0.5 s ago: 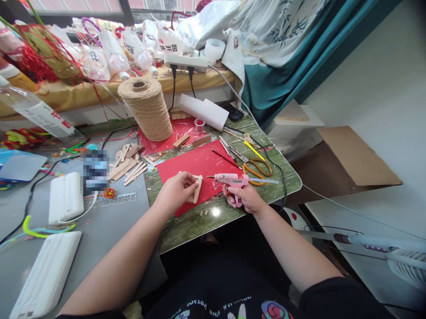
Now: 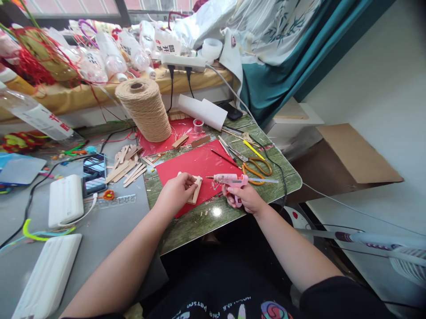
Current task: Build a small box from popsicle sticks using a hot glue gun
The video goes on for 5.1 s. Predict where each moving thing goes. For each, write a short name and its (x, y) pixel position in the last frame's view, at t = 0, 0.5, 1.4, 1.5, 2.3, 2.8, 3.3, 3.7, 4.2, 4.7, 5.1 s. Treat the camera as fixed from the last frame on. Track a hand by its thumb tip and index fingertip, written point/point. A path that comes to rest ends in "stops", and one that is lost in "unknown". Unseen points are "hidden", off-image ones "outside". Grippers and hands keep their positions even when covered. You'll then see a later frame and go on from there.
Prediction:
pink hot glue gun: (233, 182) (233, 181) (234, 179) (234, 180) (222, 169) stops
popsicle stick box: (195, 191) (195, 190) (190, 181) (190, 181) (183, 180) (181, 183) stops
single popsicle stick: (192, 177) (191, 176) (192, 175) (192, 175) (176, 172) hidden hidden hidden hidden hidden hidden
left hand: (196, 185)/(194, 185) (199, 186)/(196, 184) (200, 189)/(197, 193) (200, 189)/(197, 193) (187, 192)/(187, 188) (170, 196)/(172, 188) (169, 202)/(166, 198) (170, 201)/(167, 199) (163, 194)/(167, 196) (175, 193)/(166, 205) (176, 195)/(165, 202)
right hand: (226, 188)/(226, 194) (227, 188)/(226, 193) (228, 187)/(226, 190) (228, 186)/(227, 191) (216, 174)/(219, 173) (208, 209)/(202, 204) (177, 197)/(176, 197) (176, 196)/(173, 199) (177, 198)/(174, 196) (197, 189)/(192, 183) (197, 187)/(194, 185)

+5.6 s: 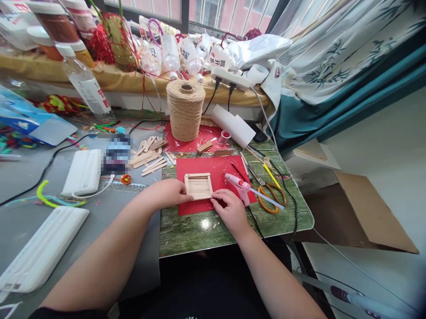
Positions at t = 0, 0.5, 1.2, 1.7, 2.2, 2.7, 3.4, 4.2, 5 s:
popsicle stick box: (198, 186) (199, 186) (199, 186) (201, 185) (200, 177) (203, 174) (210, 196) (218, 193) (217, 199)
left hand: (193, 199)/(181, 202) (188, 197)/(180, 202) (190, 199)/(179, 204) (194, 187)/(180, 197) (201, 188)/(193, 164) (204, 187)/(196, 160) (211, 221)/(217, 176) (211, 205)/(221, 181) (200, 197)/(210, 186)
right hand: (213, 199)/(210, 196) (220, 195)/(217, 193) (213, 192)/(212, 192) (213, 193)/(214, 186) (207, 205)/(206, 187) (212, 202)/(215, 187) (204, 220)/(225, 178) (229, 194)/(219, 182) (229, 214)/(225, 194)

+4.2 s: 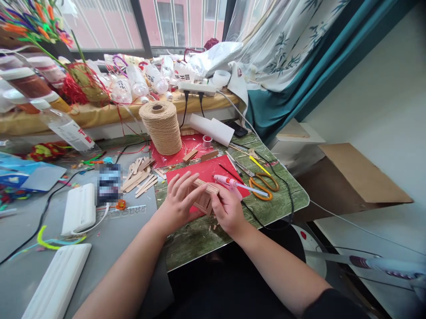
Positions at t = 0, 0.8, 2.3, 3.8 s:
popsicle stick box: (205, 196) (203, 202) (205, 184) (219, 207)
left hand: (203, 209)/(204, 185) (186, 204)/(193, 191) (194, 187)/(193, 194) (213, 233)/(214, 222)
right hand: (213, 194)/(203, 185) (217, 213)/(209, 195) (215, 196)/(207, 200) (229, 185)/(207, 192)

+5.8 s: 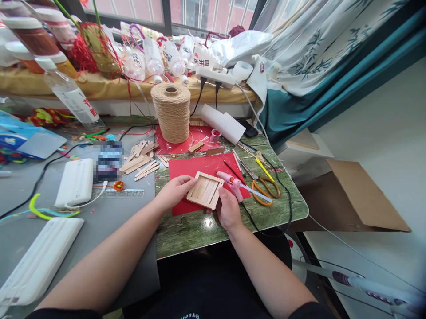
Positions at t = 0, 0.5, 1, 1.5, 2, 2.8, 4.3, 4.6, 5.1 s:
popsicle stick box: (205, 191) (205, 190) (205, 187) (210, 191) (211, 199) (191, 179) (197, 193) (199, 196) (202, 194)
left hand: (198, 180)/(199, 187) (199, 183)/(195, 187) (201, 184)/(202, 180) (208, 195)/(206, 192) (208, 198)/(209, 195) (191, 176)/(188, 166) (198, 186)/(199, 181) (198, 186)/(202, 184) (197, 186)/(197, 181)
right hand: (220, 187)/(213, 193) (217, 189)/(210, 193) (215, 192)/(211, 187) (211, 196)/(211, 191) (214, 201)/(213, 195) (212, 197)/(217, 183) (195, 213)/(206, 181) (194, 216)/(205, 181) (200, 214)/(205, 182)

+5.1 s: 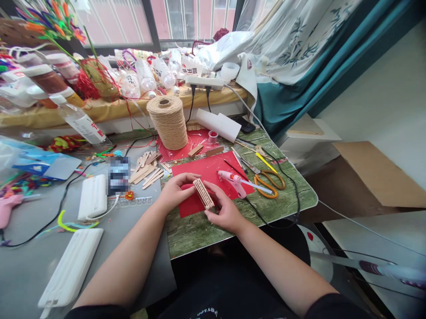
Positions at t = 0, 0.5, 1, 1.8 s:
popsicle stick box: (204, 194) (209, 190) (206, 185) (205, 186)
left hand: (198, 187)/(198, 182) (204, 194)/(207, 181) (194, 179)/(203, 172) (191, 177)/(200, 176)
right hand: (203, 213)/(205, 183) (215, 197)/(216, 180) (219, 184)/(212, 173) (218, 180)/(207, 179)

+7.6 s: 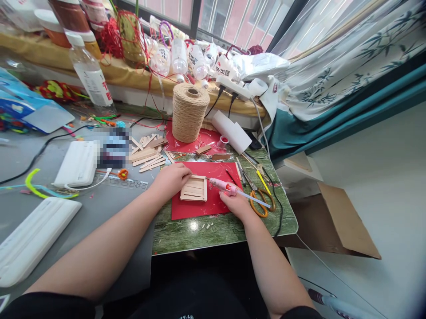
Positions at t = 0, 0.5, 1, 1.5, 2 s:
pink hot glue gun: (226, 187) (227, 188) (234, 198) (232, 209) (231, 206)
right hand: (221, 193)/(214, 184) (218, 193)/(213, 183) (223, 202)/(219, 192) (223, 213)/(219, 205) (224, 212)/(219, 206)

